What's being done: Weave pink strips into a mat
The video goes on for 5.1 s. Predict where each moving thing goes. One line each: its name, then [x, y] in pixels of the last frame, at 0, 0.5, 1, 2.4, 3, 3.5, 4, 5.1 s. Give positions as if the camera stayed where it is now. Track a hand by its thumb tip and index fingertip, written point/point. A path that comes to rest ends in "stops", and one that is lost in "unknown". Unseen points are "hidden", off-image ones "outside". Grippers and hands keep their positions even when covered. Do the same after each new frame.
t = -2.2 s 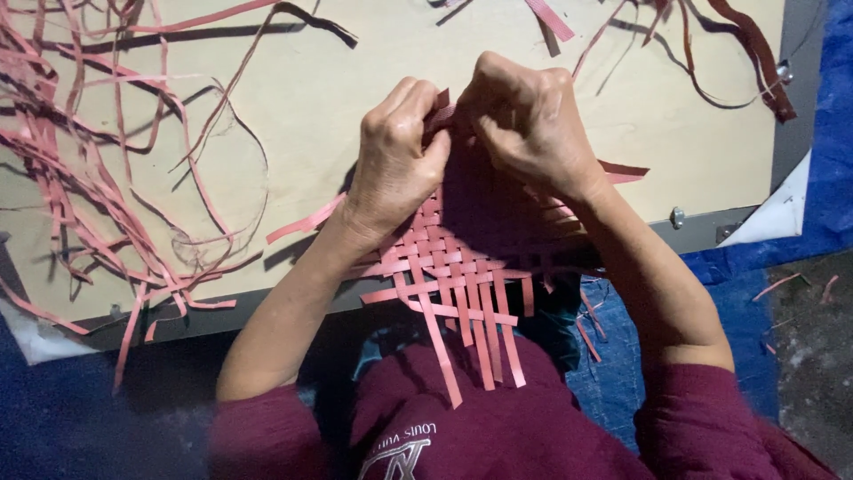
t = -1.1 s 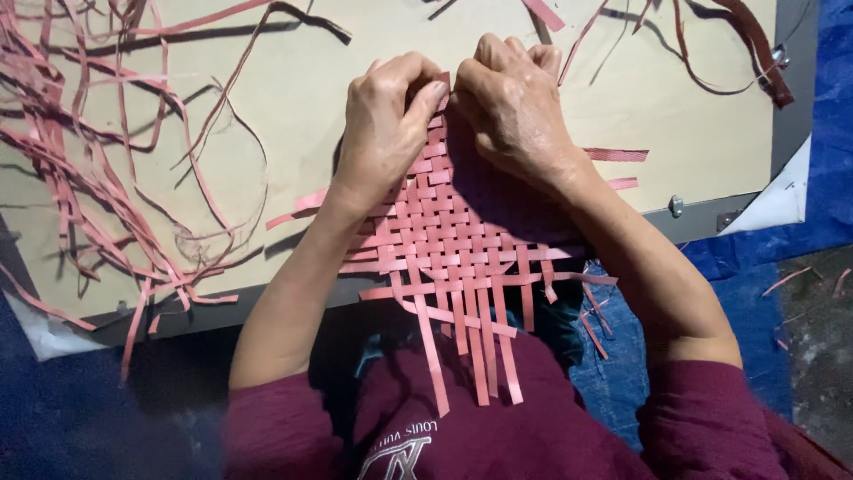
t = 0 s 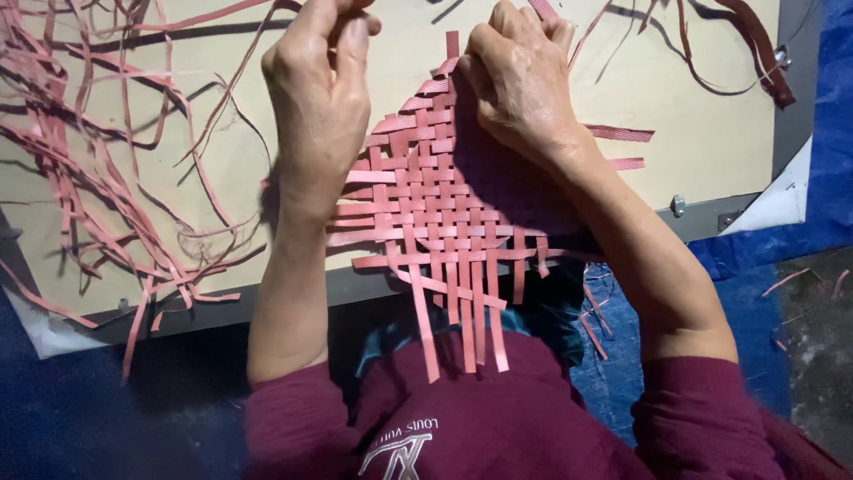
left hand: [352, 18]/[364, 3] [444, 65]/[433, 77] [460, 77]/[456, 96] [340, 1]/outside [434, 44]/[435, 53] [430, 43]/[431, 48] [428, 28]/[431, 39] [447, 76]/[441, 79]
right hand: [471, 56]/[486, 64] [466, 62]/[478, 69] [451, 64]/[481, 85] [475, 68]/[476, 72] [487, 71]/[477, 72] [478, 76]/[474, 75] [481, 77]/[474, 79] [459, 75]/[466, 70]

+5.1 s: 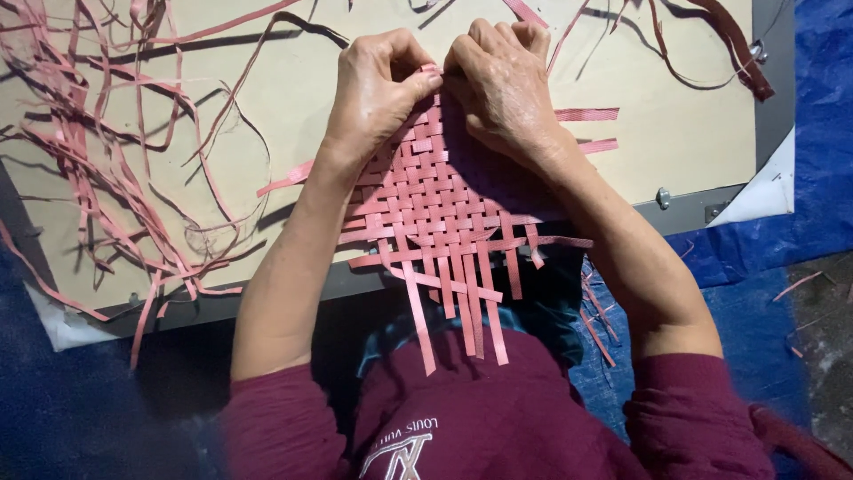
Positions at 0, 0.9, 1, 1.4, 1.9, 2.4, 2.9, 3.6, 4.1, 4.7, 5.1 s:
pink woven mat: [448, 171] [445, 176] [442, 177] [449, 181] [458, 195] [460, 200] [460, 200] [466, 197] [464, 192] [470, 190] [470, 203]
left hand: [439, 76]/[433, 78] [428, 105]/[446, 55] [425, 102]/[450, 67] [448, 105]/[456, 94] [446, 124]/[463, 110] [442, 133]/[467, 125] [424, 143]/[478, 118] [460, 122]/[455, 122] [458, 117]/[451, 121] [464, 126]/[476, 99] [480, 111]/[490, 113]
right hand: [452, 76]/[458, 71] [463, 77]/[466, 74] [450, 73]/[463, 80] [477, 50]/[463, 55] [458, 108]/[456, 104] [461, 100]/[484, 105] [466, 86]/[472, 106] [494, 99]/[481, 102] [487, 92]/[474, 77] [520, 86]/[499, 86] [503, 115]/[494, 111]

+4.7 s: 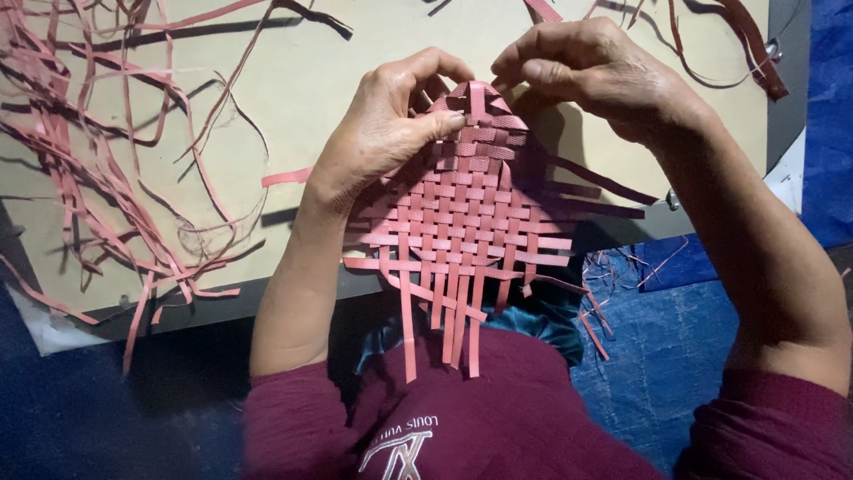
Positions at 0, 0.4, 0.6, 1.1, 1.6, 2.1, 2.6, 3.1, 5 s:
pink woven mat: [467, 187] [467, 200] [460, 190] [459, 187] [459, 212] [441, 176] [448, 185] [449, 173] [451, 155]
left hand: [462, 120]/[475, 91] [479, 104]/[489, 106] [467, 92]/[477, 101] [463, 81]/[479, 86] [486, 125]/[486, 126] [380, 75]/[421, 18] [422, 104]/[443, 70] [441, 62]/[432, 84] [433, 58]/[431, 70]
right hand: [520, 78]/[498, 78] [503, 109]/[493, 104] [503, 89]/[487, 93] [495, 105]/[482, 65] [484, 99]/[479, 91] [541, 68]/[531, 57] [450, 85]/[443, 59] [438, 33]/[447, 52] outside

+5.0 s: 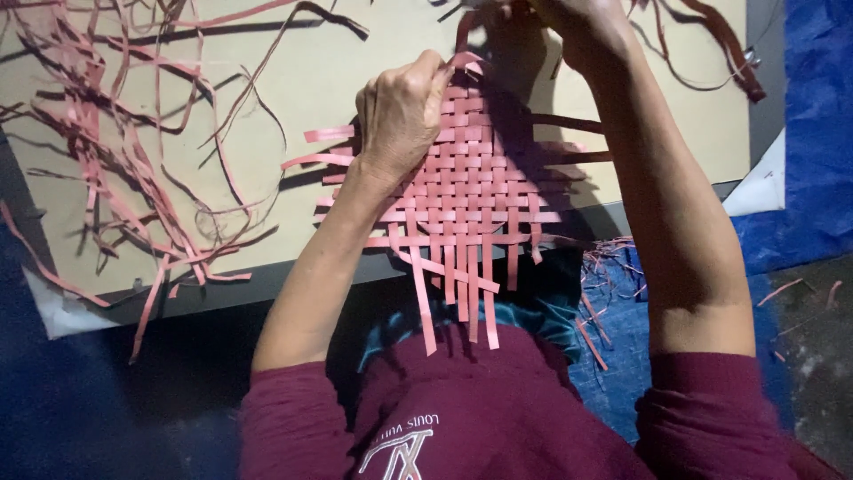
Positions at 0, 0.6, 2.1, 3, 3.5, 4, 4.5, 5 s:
pink woven mat: [456, 160] [462, 172] [463, 184] [461, 186] [463, 186] [463, 185] [462, 190] [461, 195]
left hand: [442, 67]/[440, 79] [466, 86]/[478, 52] [464, 107]/[478, 80] [446, 107]/[476, 85] [450, 103]/[473, 86] [453, 105]/[478, 85] [443, 102]/[472, 100] [460, 100]/[473, 105]
right hand: outside [491, 91]/[478, 71] [487, 81]/[489, 73] [482, 94]/[487, 84] [516, 90]/[505, 78] [513, 87]/[503, 74] [507, 97]/[497, 84] [494, 108]/[500, 92]

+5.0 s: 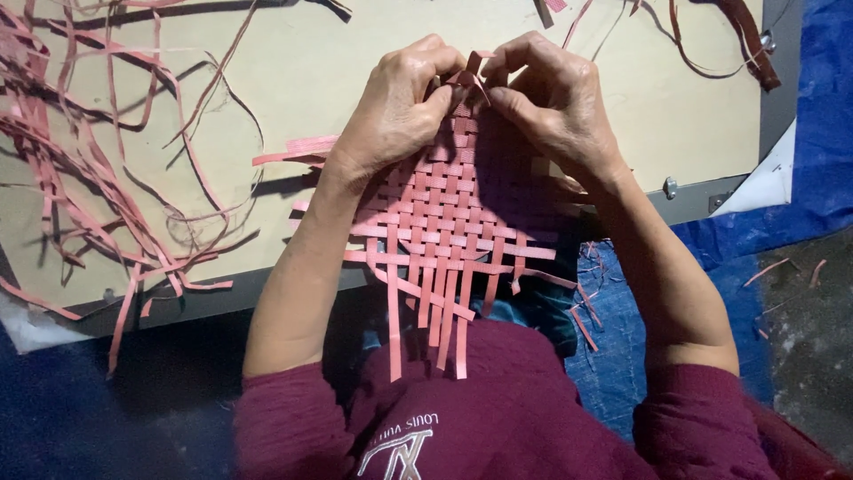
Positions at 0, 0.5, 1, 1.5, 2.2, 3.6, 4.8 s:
pink woven mat: [450, 187] [448, 182] [449, 182] [451, 182] [449, 189] [438, 163] [440, 160]
left hand: [449, 82]/[463, 87] [437, 72]/[461, 76] [440, 73]/[464, 72] [449, 74]/[475, 80] [437, 80]/[461, 90] [416, 56]/[421, 53] [418, 61]/[425, 67]
right hand: [486, 91]/[492, 73] [503, 88]/[497, 77] [468, 91]/[489, 57] [472, 75]/[482, 64] [481, 114]/[492, 82] [449, 83]/[456, 47] [450, 54]/[460, 65]

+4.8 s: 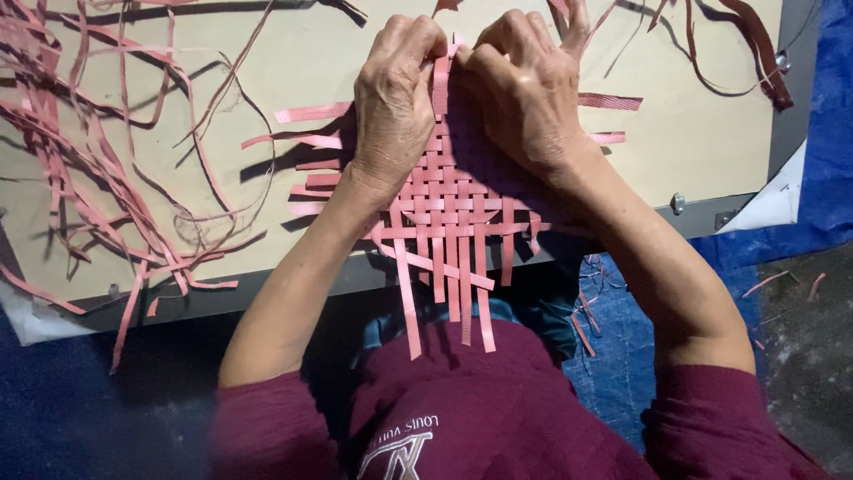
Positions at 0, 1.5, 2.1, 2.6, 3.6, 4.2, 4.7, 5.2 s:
pink woven mat: [449, 156] [446, 154] [450, 152] [450, 156] [451, 161] [456, 162] [459, 167] [462, 173]
left hand: [431, 54]/[438, 61] [438, 41]/[437, 45] [428, 56]/[438, 20] [404, 67]/[439, 12] [443, 53]/[437, 36] [438, 52]/[431, 16] [434, 58]/[436, 13] [438, 74]/[438, 42]
right hand: [463, 48]/[473, 59] [458, 67]/[452, 50] [511, 32]/[504, 35] [470, 68]/[477, 29] [455, 57]/[465, 58] [490, 269]/[489, 267] [468, 294]/[452, 286] [469, 299]/[457, 300]

